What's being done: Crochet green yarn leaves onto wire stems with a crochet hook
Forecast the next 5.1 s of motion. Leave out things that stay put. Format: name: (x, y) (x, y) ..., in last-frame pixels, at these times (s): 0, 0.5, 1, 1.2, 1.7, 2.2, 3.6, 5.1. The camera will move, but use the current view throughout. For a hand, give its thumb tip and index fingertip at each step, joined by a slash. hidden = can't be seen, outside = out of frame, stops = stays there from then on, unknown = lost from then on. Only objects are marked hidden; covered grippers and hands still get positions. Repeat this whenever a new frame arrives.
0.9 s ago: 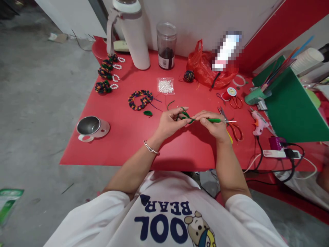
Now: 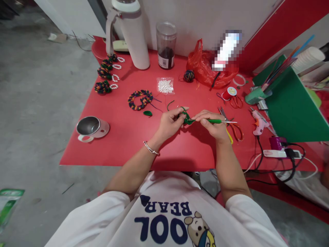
green-handled crochet hook: (213, 121) (208, 124) (200, 128) (200, 128) (197, 131) (198, 129) (204, 128) (204, 125)
left hand: (188, 117)/(191, 110) (186, 116)/(189, 114) (187, 113)/(184, 110) (187, 115)/(186, 107) (186, 111)/(184, 109) (185, 117)/(184, 105) (184, 123)/(178, 99) (187, 119)/(185, 100)
right hand: (199, 120)/(195, 122) (194, 122)/(190, 124) (187, 124)/(184, 121) (187, 124)/(184, 120) (184, 125)/(180, 122) (186, 124)/(182, 121) (189, 129)/(185, 126) (191, 124)/(187, 118)

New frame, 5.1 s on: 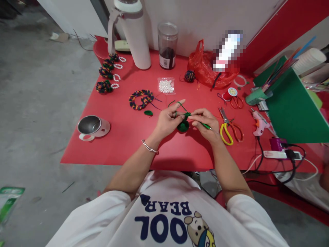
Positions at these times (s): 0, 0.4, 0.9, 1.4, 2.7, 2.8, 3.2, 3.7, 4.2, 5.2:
green-handled crochet hook: (204, 125) (203, 126) (200, 130) (203, 128) (208, 125) (208, 126) (213, 124) (200, 128) (207, 125) (212, 122)
green crocheted leaf on wire: (187, 115) (187, 117) (187, 115) (189, 118) (185, 118) (185, 118) (184, 120) (189, 119) (187, 121) (186, 126)
left hand: (188, 119)/(185, 100) (189, 114)/(186, 100) (187, 117)/(180, 97) (190, 118)/(183, 99) (186, 119)/(185, 99) (185, 119)/(185, 100) (185, 120)/(186, 103) (192, 119)/(188, 102) (188, 122)/(191, 108) (185, 124)/(191, 113)
right hand: (191, 124)/(187, 118) (190, 126)/(187, 119) (186, 125)/(185, 118) (191, 128)/(190, 120) (193, 127)/(191, 120) (193, 127)/(191, 120) (197, 126)/(194, 122) (188, 125)/(188, 117) (194, 128)/(189, 120) (202, 124)/(194, 123)

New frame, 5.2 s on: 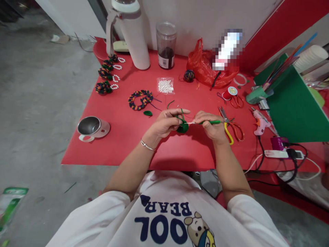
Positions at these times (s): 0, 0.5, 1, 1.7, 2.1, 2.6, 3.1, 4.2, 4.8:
green-handled crochet hook: (211, 122) (202, 126) (207, 119) (209, 118) (207, 119) (207, 119) (210, 119) (208, 122) (197, 130)
green crocheted leaf on wire: (185, 126) (189, 118) (190, 122) (190, 122) (191, 122) (192, 123) (190, 124) (186, 121) (185, 117)
left hand: (184, 124)/(190, 113) (190, 120)/(187, 102) (189, 124)/(191, 110) (188, 125)/(191, 112) (192, 120)/(190, 111) (192, 125)/(191, 114) (187, 124)/(187, 116) (185, 118)/(183, 115) (187, 115)/(183, 109)
right hand: (202, 124)/(194, 123) (190, 123)/(188, 116) (204, 116)/(192, 117) (204, 115)/(195, 117) (201, 116)/(193, 118) (201, 116)/(193, 118) (203, 115)/(196, 120) (195, 119)/(191, 121) (184, 127)/(183, 119)

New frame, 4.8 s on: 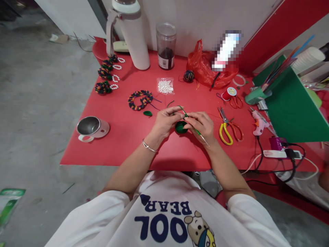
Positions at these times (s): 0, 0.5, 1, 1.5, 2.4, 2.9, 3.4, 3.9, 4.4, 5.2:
green-handled crochet hook: (196, 130) (196, 130) (197, 130) (200, 132) (209, 121) (206, 122) (204, 124) (200, 131) (202, 131) (205, 129)
green crocheted leaf on wire: (185, 117) (185, 117) (185, 118) (184, 119) (186, 125) (186, 121) (187, 118) (187, 116) (189, 117) (188, 120)
left hand: (187, 115)/(183, 109) (186, 116)/(186, 109) (189, 119)/(187, 109) (184, 120)/(187, 112) (181, 121)/(187, 114) (188, 120)/(189, 115) (190, 117)/(187, 107) (190, 117)/(186, 103) (191, 118)/(189, 105) (188, 120)/(189, 109)
right hand: (184, 127)/(183, 119) (184, 127)/(183, 119) (184, 125)/(183, 120) (185, 129)/(184, 123) (202, 118)/(194, 122) (194, 122)/(189, 119) (192, 123)/(188, 117) (188, 126)/(187, 119) (189, 129)/(188, 119) (189, 129)/(187, 121)

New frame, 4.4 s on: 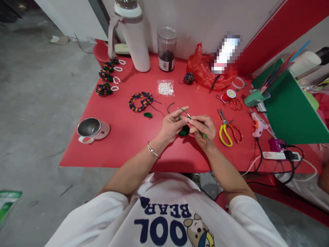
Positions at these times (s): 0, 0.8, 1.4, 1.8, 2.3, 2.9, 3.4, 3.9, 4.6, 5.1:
green-handled crochet hook: (202, 133) (205, 131) (208, 128) (213, 127) (210, 124) (206, 128) (208, 123) stops
green crocheted leaf on wire: (189, 119) (188, 122) (184, 121) (184, 126) (186, 128) (186, 119) (189, 117) (187, 119) stops
left hand: (191, 120)/(189, 107) (188, 122)/(189, 111) (184, 121)/(187, 113) (183, 126)/(189, 119) (185, 127)/(190, 120) (189, 120)/(187, 109) (189, 118)/(187, 112) (188, 121)/(187, 112) (182, 116)/(183, 114) (184, 117)/(183, 114)
right hand: (189, 131)/(188, 121) (189, 131)/(187, 123) (193, 132)/(190, 123) (200, 131)/(194, 127) (203, 124)/(194, 126) (194, 123)/(189, 120) (200, 120)/(193, 117) (200, 119)/(193, 118) (196, 120)/(191, 121) (197, 119)/(192, 120)

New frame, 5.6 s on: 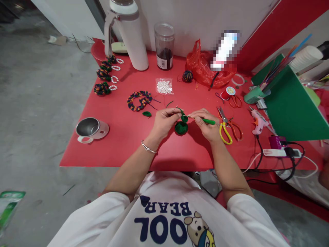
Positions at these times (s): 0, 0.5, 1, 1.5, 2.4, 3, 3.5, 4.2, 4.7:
green-handled crochet hook: (206, 121) (202, 125) (195, 131) (198, 131) (195, 131) (196, 126) (195, 123) (194, 126) (194, 125)
left hand: (183, 115)/(182, 113) (182, 115)/(182, 113) (184, 115)/(181, 110) (182, 115)/(182, 109) (185, 111)/(183, 112) (182, 115)/(184, 114) (187, 115)/(186, 119) (184, 117)/(185, 115) (185, 114)/(183, 105)
right hand: (194, 117)/(190, 119) (189, 120)/(186, 121) (186, 123)/(183, 119) (185, 125)/(182, 121) (183, 125)/(180, 121) (185, 123)/(181, 118) (184, 122)/(186, 116) (185, 122)/(185, 120) (187, 122)/(185, 115)

